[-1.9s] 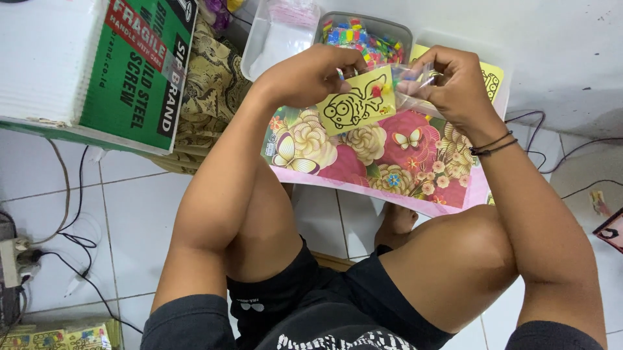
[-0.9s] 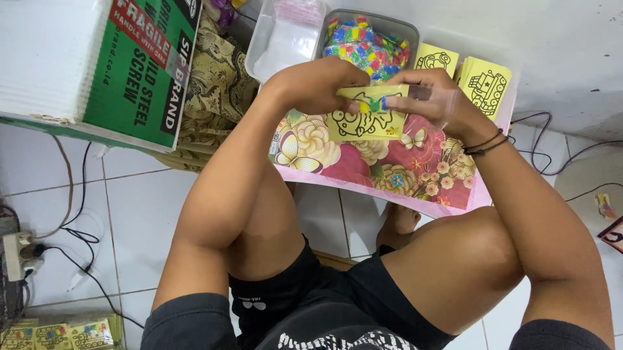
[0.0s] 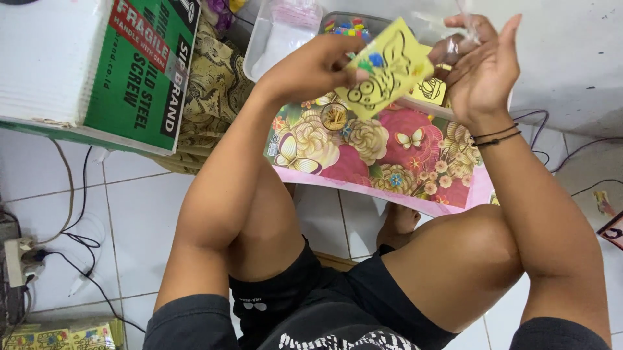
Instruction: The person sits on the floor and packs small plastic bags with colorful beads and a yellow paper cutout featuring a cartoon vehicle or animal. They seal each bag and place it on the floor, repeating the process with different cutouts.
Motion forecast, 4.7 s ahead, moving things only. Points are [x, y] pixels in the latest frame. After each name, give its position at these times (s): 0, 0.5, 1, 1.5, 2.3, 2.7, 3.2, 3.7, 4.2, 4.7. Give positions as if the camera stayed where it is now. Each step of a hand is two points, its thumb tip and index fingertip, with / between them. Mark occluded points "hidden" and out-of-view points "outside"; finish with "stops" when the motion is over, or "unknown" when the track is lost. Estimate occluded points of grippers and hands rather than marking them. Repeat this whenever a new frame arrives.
plastic bag with yellow fish card and beads: [384, 70] [383, 80] [377, 92] [376, 91] [370, 85] [372, 80] [375, 69] [377, 81] stops
left hand: [361, 80]/[370, 62] [362, 94]/[358, 78] [354, 84]/[353, 78] [351, 78]/[352, 73] [352, 66]/[358, 18] [347, 58]/[362, 37] [354, 52]/[359, 43] [357, 50]/[355, 51] [359, 60]/[359, 43] [353, 60]/[354, 38]
right hand: [523, 21]/[452, 21] [425, 63]/[421, 58] [409, 79]/[404, 77] [404, 76]/[406, 77] [406, 68]/[414, 62] [418, 63]/[413, 52] [411, 65]/[411, 59] [414, 65]/[415, 58] [415, 68]/[421, 34] [409, 75]/[416, 32]

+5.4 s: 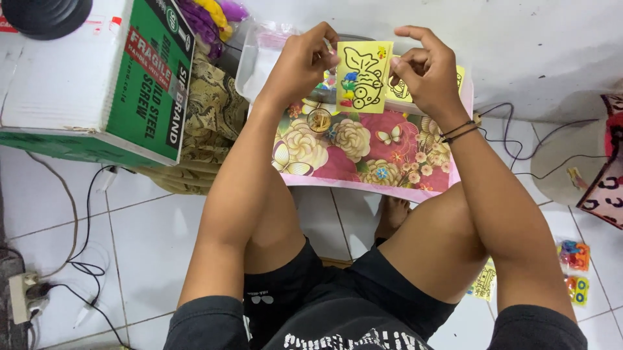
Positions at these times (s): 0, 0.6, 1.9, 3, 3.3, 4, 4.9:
plastic bag with yellow fish card and beads: [363, 76] [356, 82] [344, 105] [365, 77] [367, 73] [367, 78] [366, 82]
left hand: [337, 59]/[336, 46] [333, 65]/[333, 56] [333, 80]/[339, 67] [339, 59]/[340, 40] [340, 69]/[340, 30] [341, 72]/[343, 41] [341, 72]/[345, 46]
right hand: [395, 62]/[397, 31] [383, 68]/[387, 66] [379, 92]/[372, 86] [394, 65]/[398, 28] [397, 59]/[402, 54] [389, 67]/[404, 50] [396, 65]/[400, 38]

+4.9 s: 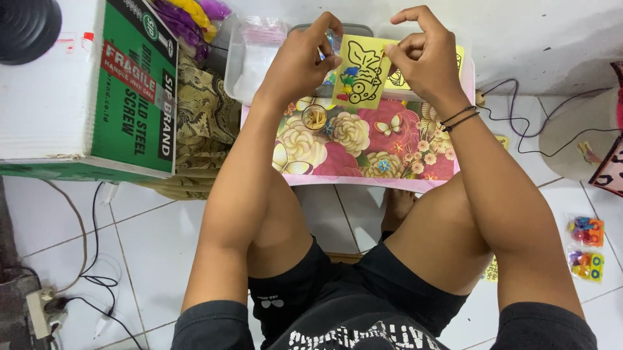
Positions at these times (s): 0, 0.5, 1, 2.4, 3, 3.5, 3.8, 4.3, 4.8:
plastic bag with yellow fish card and beads: [363, 72] [356, 78] [359, 74] [588, 107] [549, 191] [513, 176] [507, 170] [514, 173] [520, 178]
left hand: [336, 63]/[338, 35] [330, 61]/[344, 37] [335, 61]/[340, 33] [333, 72]/[343, 50] [330, 97]/[333, 82] [316, 123]/[312, 110] [302, 128]/[303, 117] stops
right hand: [393, 52]/[396, 23] [385, 66]/[387, 32] [390, 66]/[390, 24] [618, 103]/[619, 97] [544, 199]/[554, 190] [505, 184]/[513, 175] [498, 179]/[506, 169] [499, 182]/[508, 171] [456, 176]/[469, 164]

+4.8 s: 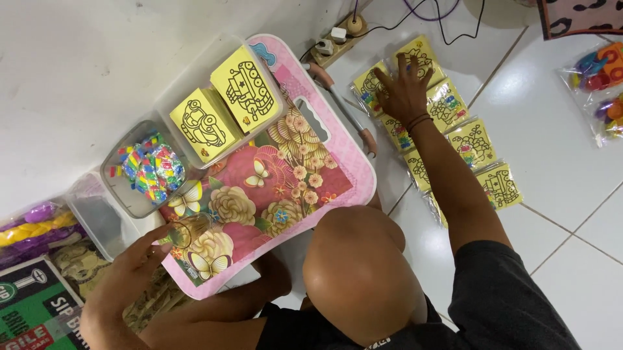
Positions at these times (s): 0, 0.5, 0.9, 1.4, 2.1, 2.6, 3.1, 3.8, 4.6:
plastic bag with yellow fish card and beads: [419, 62] [418, 62] [417, 63] [413, 65] [371, 74] stops
left hand: [164, 251]/[168, 230] [161, 252]/[168, 230] [161, 252]/[167, 232] [163, 254]/[169, 231] [168, 265]/[170, 241] [146, 272]/[149, 247] [145, 211]/[147, 196] [160, 201]/[161, 195] [169, 187]/[167, 189]
right hand: [377, 91]/[378, 67] [377, 93]/[380, 70] [378, 93]/[380, 69] [378, 93]/[381, 69] [358, 94]/[358, 84] [232, 181]/[217, 157] [248, 204]/[249, 193] [263, 198]/[272, 184] [263, 208]/[271, 193]

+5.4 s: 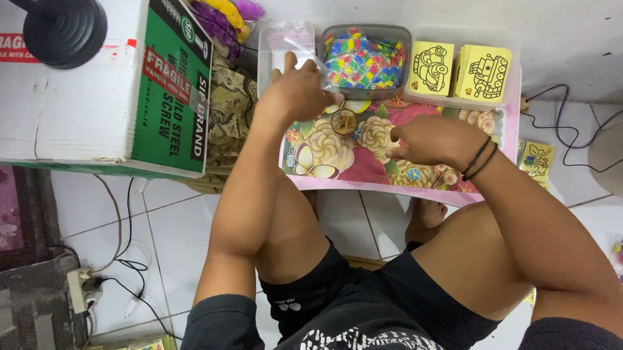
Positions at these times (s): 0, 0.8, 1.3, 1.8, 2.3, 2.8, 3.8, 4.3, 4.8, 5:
empty clear plastic bag: [317, 78] [397, 81] [395, 98] [395, 101] [384, 76] [379, 88] [376, 80] [386, 79] stops
left hand: [338, 97]/[315, 87] [391, 171]/[384, 125] [369, 136]/[368, 97] [375, 123]/[385, 71] [368, 102]/[352, 101] [363, 101]/[357, 97] [351, 93]/[355, 80] [354, 94]/[359, 82] stops
right hand: [395, 156]/[400, 142] [411, 74]/[430, 22] [425, 72]/[453, 12] [406, 98]/[420, 39] [429, 65]/[435, 56] [409, 96]/[403, 81] [473, 31]/[448, 35] [447, 92]/[477, 72] [455, 93]/[485, 59] [455, 94]/[485, 60]

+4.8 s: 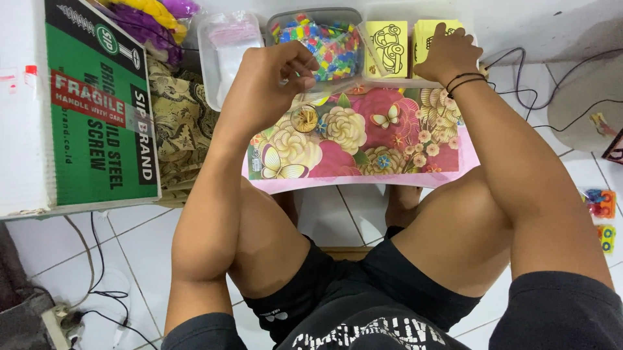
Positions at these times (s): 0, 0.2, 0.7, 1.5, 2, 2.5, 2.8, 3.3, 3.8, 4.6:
yellow tank card: [436, 45] [436, 45] [433, 48] hidden [371, 17] [393, 21] hidden [368, 23] hidden hidden
right hand: [420, 68]/[445, 30] [420, 69]/[446, 31] [422, 67]/[438, 40] [450, 25]/[423, 3] [451, 7]/outside outside [437, 28]/outside [427, 27]/outside [419, 20]/outside [397, 50]/[396, 35]

